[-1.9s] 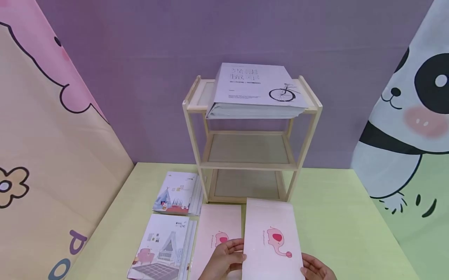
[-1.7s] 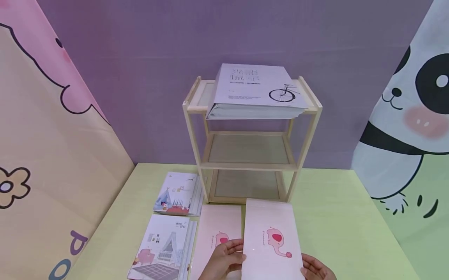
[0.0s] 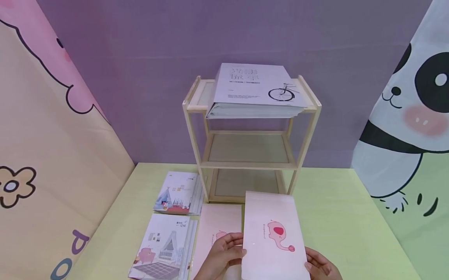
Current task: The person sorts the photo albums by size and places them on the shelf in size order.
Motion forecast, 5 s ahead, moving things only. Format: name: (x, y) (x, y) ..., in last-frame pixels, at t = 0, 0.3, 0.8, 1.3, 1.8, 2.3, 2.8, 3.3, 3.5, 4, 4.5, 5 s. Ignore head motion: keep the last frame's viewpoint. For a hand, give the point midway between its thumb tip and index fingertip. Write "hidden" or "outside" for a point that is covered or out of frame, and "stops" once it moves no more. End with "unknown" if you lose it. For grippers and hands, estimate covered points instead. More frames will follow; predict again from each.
pink elephant photo album: (274, 234) (274, 232) (275, 229) (274, 224) (270, 217) (269, 212) (270, 209) (269, 204) (267, 202) (268, 198) (269, 192) (269, 188)
left hand: (239, 239) (241, 238) (240, 235) (240, 233) (236, 227) (235, 221) (235, 217) (234, 213) (233, 211) (232, 206) (233, 201) (234, 197)

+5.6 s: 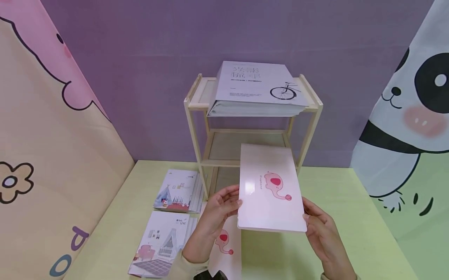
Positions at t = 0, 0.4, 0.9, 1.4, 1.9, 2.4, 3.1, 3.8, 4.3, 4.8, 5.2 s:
pink elephant photo album: (269, 184) (271, 181) (269, 174) (268, 170) (267, 161) (267, 157) (267, 151) (266, 146) stops
left hand: (235, 193) (236, 189) (235, 184) (235, 178) (236, 171) (237, 165) (238, 158) (237, 151) (238, 147) stops
right hand: (292, 203) (294, 200) (292, 193) (291, 186) (290, 178) (288, 171) (288, 165) (286, 160) stops

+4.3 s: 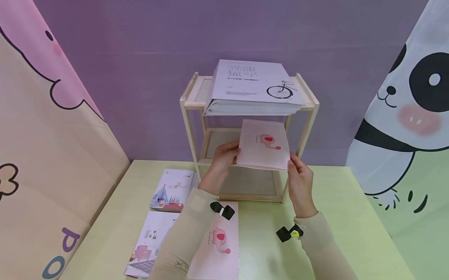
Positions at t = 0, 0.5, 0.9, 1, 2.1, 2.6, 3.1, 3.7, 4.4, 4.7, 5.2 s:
left hand: (235, 146) (236, 146) (237, 146) (239, 145) (243, 151) (243, 151) unknown
right hand: (282, 156) (282, 154) (283, 156) (283, 158) (287, 165) (287, 168) (286, 171) (287, 173) (284, 187) (275, 196) (262, 211)

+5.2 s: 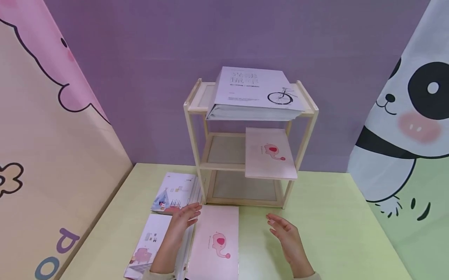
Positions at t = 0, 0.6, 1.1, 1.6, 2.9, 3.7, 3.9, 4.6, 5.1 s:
left hand: (193, 205) (187, 217) (185, 225) (187, 230) (189, 237) (191, 233) (191, 233) (189, 236) (191, 241)
right hand: (262, 215) (247, 227) (243, 233) (240, 236) (233, 244) (231, 248) (230, 249) (229, 247) (231, 242)

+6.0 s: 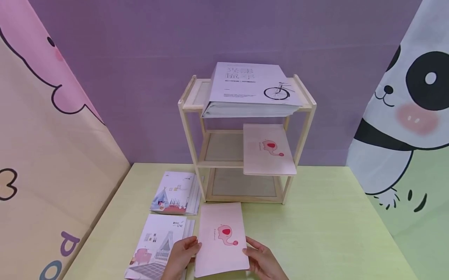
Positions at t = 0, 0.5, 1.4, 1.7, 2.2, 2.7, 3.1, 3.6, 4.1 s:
pink elephant photo album: (222, 236) (225, 235) (226, 234) (226, 232) (226, 229) (226, 227) (224, 224) (221, 219) (219, 216)
left hand: (193, 237) (197, 238) (198, 234) (196, 232) (196, 228) (195, 226) (193, 223) (190, 219) (187, 215)
right hand: (235, 238) (238, 239) (242, 240) (242, 239) (242, 237) (242, 235) (242, 233) (241, 229) (238, 226)

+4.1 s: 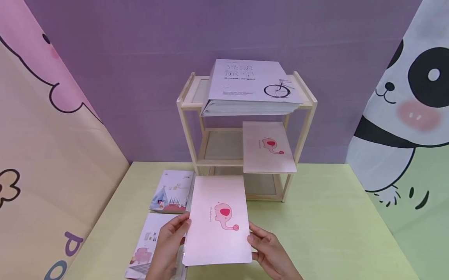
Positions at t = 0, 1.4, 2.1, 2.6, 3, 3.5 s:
pink elephant photo album: (219, 215) (215, 208) (215, 200) (215, 199) (217, 197) (226, 187)
left hand: (187, 214) (181, 206) (181, 199) (181, 198) (184, 195) (191, 187)
right hand: (238, 225) (235, 220) (236, 215) (239, 214) (241, 211) (247, 201)

